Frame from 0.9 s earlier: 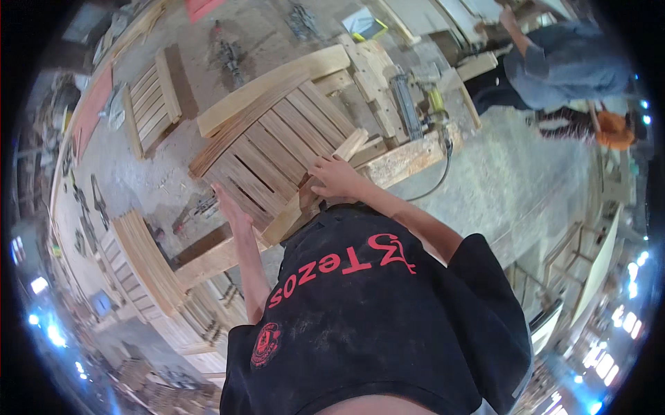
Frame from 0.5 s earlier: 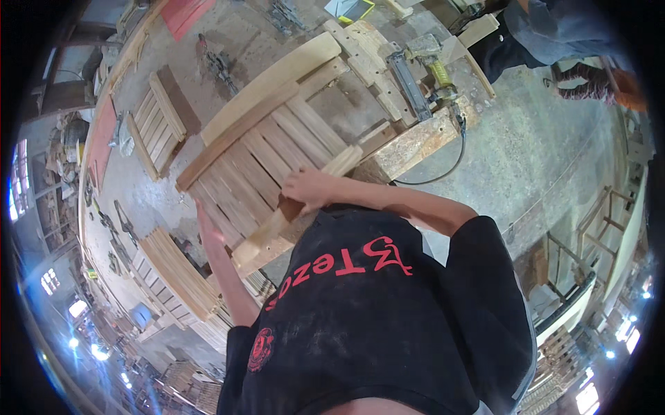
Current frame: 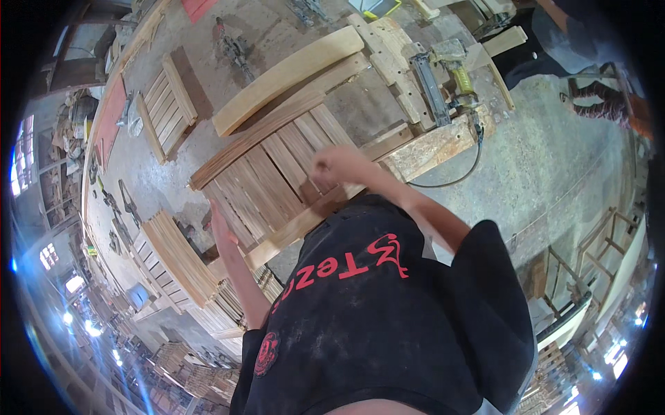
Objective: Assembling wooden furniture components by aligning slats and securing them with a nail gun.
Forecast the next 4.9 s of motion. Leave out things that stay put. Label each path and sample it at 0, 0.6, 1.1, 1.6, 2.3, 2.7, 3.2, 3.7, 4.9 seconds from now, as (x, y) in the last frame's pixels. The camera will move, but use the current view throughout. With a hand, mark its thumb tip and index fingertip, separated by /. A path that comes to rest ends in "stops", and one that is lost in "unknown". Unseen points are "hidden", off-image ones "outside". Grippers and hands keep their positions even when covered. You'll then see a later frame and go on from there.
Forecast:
slatted wooden panel: (279, 174) (290, 179) (291, 181) (302, 136) (315, 138) stops
left hand: (211, 197)/(224, 195) (221, 205)/(231, 204) (225, 209)/(232, 215) (242, 170)/(249, 170) (196, 199)/(200, 195) (134, 255)/(134, 255) (135, 247)/(134, 245) (138, 252)/(135, 255) (137, 253)/(135, 254)
right hand: (325, 176)/(327, 168) (380, 122)/(386, 117) (374, 142)/(371, 127) (365, 110)/(369, 106) (312, 158)/(316, 146) (269, 190)/(273, 186) (196, 190)/(200, 186) (127, 237)/(125, 236) (127, 257)/(132, 246)

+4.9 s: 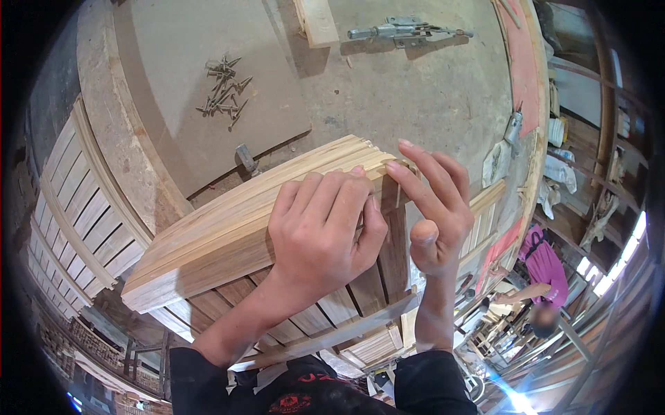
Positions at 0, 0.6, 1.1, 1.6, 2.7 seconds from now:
left hand: (362, 203)/(366, 192) (361, 194)/(359, 185) (366, 191)/(365, 177) (365, 180)/(364, 167) (383, 139)/(385, 90)
right hand: (412, 232)/(395, 166) (383, 245)/(392, 181) (386, 240)/(392, 187) (386, 215)/(397, 165) (276, 379)/(271, 378)

